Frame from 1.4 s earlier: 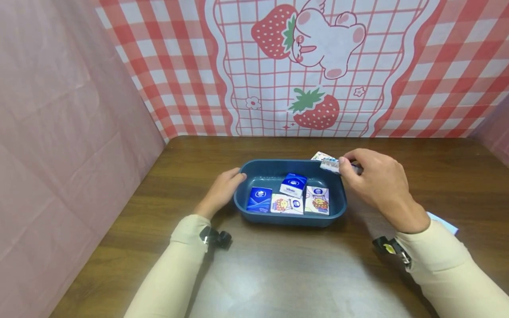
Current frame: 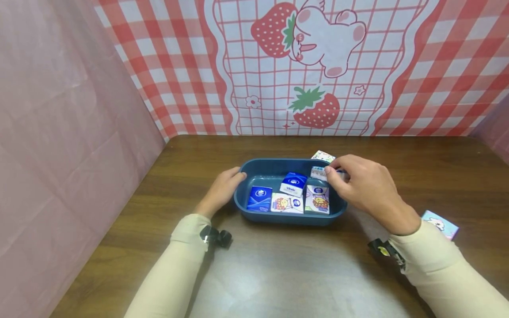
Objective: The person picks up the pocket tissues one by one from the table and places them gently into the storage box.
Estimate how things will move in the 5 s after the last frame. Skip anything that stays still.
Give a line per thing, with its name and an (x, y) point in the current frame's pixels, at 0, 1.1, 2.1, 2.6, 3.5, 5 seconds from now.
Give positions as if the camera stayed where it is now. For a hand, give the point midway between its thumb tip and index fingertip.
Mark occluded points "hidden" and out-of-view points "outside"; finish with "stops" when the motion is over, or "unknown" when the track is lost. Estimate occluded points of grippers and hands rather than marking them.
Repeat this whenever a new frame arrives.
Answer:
blue-green floral tissue pack with black label: (321, 173) (321, 176) (322, 177) (322, 178) (320, 185) (321, 186)

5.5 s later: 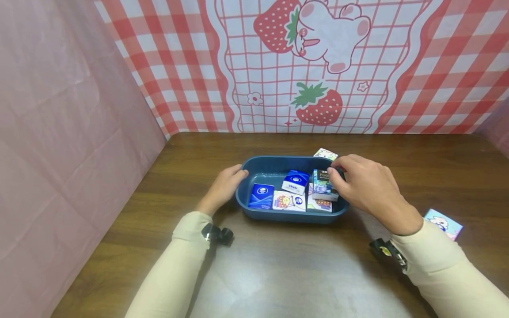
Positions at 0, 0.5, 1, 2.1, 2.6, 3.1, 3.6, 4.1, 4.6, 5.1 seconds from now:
white tissue pack with colorful doodles: (326, 155) (326, 155) (326, 155) (326, 155) (326, 155) (326, 155) (329, 155) (339, 160) (342, 164) (344, 167)
right hand: (334, 171) (336, 169) (344, 167) (348, 167) (340, 168) (333, 166) (334, 170) (343, 168) (340, 169) (339, 172)

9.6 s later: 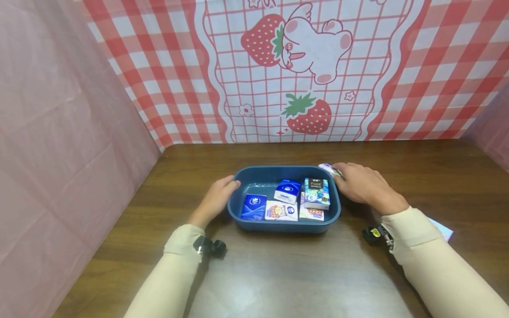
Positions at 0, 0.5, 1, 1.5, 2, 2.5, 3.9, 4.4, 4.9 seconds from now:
white tissue pack with colorful doodles: (331, 170) (329, 169) (329, 165) (329, 160) (329, 160) (327, 159) (320, 156) (317, 155) (312, 156)
right hand: (336, 172) (336, 168) (337, 165) (338, 162) (338, 161) (336, 159) (331, 156) (328, 155) (322, 157)

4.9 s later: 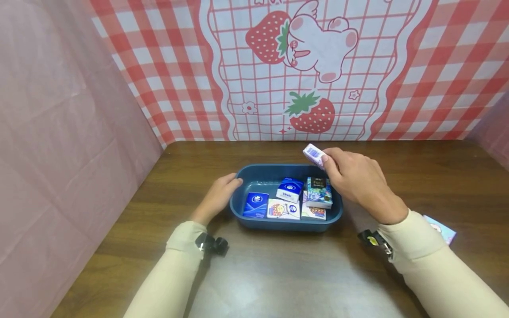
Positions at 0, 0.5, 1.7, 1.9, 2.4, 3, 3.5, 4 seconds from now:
white tissue pack with colorful doodles: (316, 155) (311, 157) (300, 165) (297, 169) (293, 176) (289, 184) (285, 191) (283, 197)
right hand: (326, 156) (320, 158) (309, 167) (306, 171) (302, 177) (297, 184) (292, 190) (289, 196)

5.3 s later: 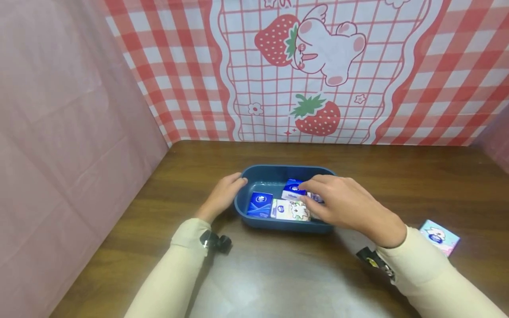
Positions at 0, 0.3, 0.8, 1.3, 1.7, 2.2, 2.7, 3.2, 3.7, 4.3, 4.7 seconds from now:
light blue and pink cartoon tissue pack: (438, 238) (438, 238) (438, 238) (438, 238) (438, 238) (438, 238) (438, 238) (438, 238) (438, 238) (423, 255) (415, 249)
right hand: (305, 197) (315, 196) (326, 195) (334, 200) (345, 206) (359, 208) (366, 209) (373, 209) (383, 215) (398, 224) (398, 221)

